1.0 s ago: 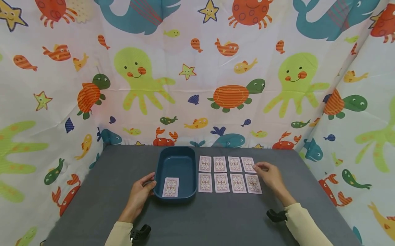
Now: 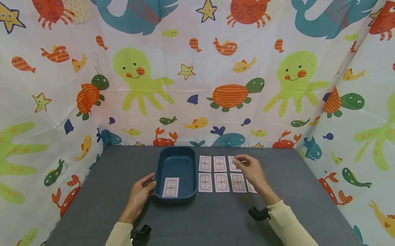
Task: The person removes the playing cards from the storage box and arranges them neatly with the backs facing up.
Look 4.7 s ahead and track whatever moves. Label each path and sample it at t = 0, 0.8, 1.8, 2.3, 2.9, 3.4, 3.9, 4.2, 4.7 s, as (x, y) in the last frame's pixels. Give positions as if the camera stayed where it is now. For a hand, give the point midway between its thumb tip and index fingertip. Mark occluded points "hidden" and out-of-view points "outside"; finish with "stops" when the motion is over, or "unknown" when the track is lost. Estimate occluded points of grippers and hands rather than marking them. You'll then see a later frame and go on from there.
right hand: (235, 159) (210, 162) (177, 169) (172, 172) (173, 177) (174, 181) (176, 185) (175, 181) (175, 173)

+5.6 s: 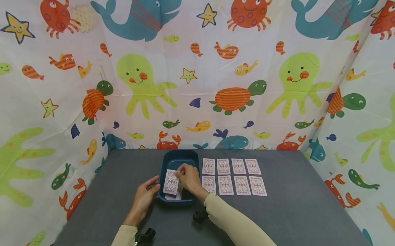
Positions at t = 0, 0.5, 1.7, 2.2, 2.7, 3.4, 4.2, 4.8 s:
playing card with pink patterned back: (172, 182) (172, 179) (193, 180) (204, 186) (211, 195) (210, 206) stops
right hand: (179, 171) (180, 168) (200, 169) (209, 174) (217, 184) (215, 195) (214, 197) (216, 194)

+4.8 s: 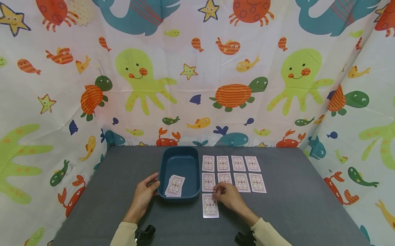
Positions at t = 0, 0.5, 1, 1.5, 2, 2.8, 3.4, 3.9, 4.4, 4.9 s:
right hand: (215, 191) (218, 181) (218, 176) (214, 173) (200, 168) (180, 168) (176, 173) (176, 177) (175, 177) (176, 180)

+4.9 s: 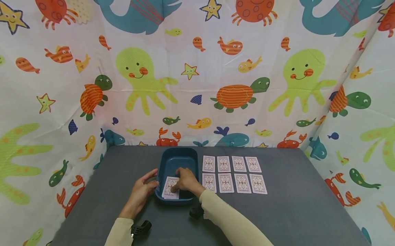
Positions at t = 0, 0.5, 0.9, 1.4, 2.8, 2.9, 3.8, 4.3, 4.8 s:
playing card with pink patterned back: (171, 188) (171, 187) (171, 188) (170, 184) (180, 173) (181, 173) (199, 176) (209, 180) (219, 186)
right hand: (176, 180) (177, 184) (177, 183) (176, 175) (186, 163) (188, 163) (205, 166) (215, 169) (225, 174)

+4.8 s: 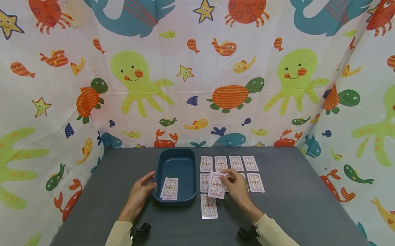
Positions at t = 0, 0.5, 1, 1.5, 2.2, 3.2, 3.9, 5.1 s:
playing card with pink patterned back: (217, 185) (222, 192) (225, 197) (227, 204) (227, 205) (224, 207) stops
right hand: (222, 174) (226, 180) (229, 186) (230, 191) (230, 193) (232, 177) (223, 164) (194, 163)

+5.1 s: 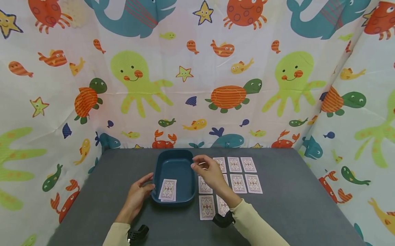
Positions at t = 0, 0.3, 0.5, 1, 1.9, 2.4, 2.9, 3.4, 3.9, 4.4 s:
right hand: (194, 162) (188, 162) (185, 163) (178, 167) (172, 172) (171, 173) (172, 176) (173, 180) (173, 184) (174, 184)

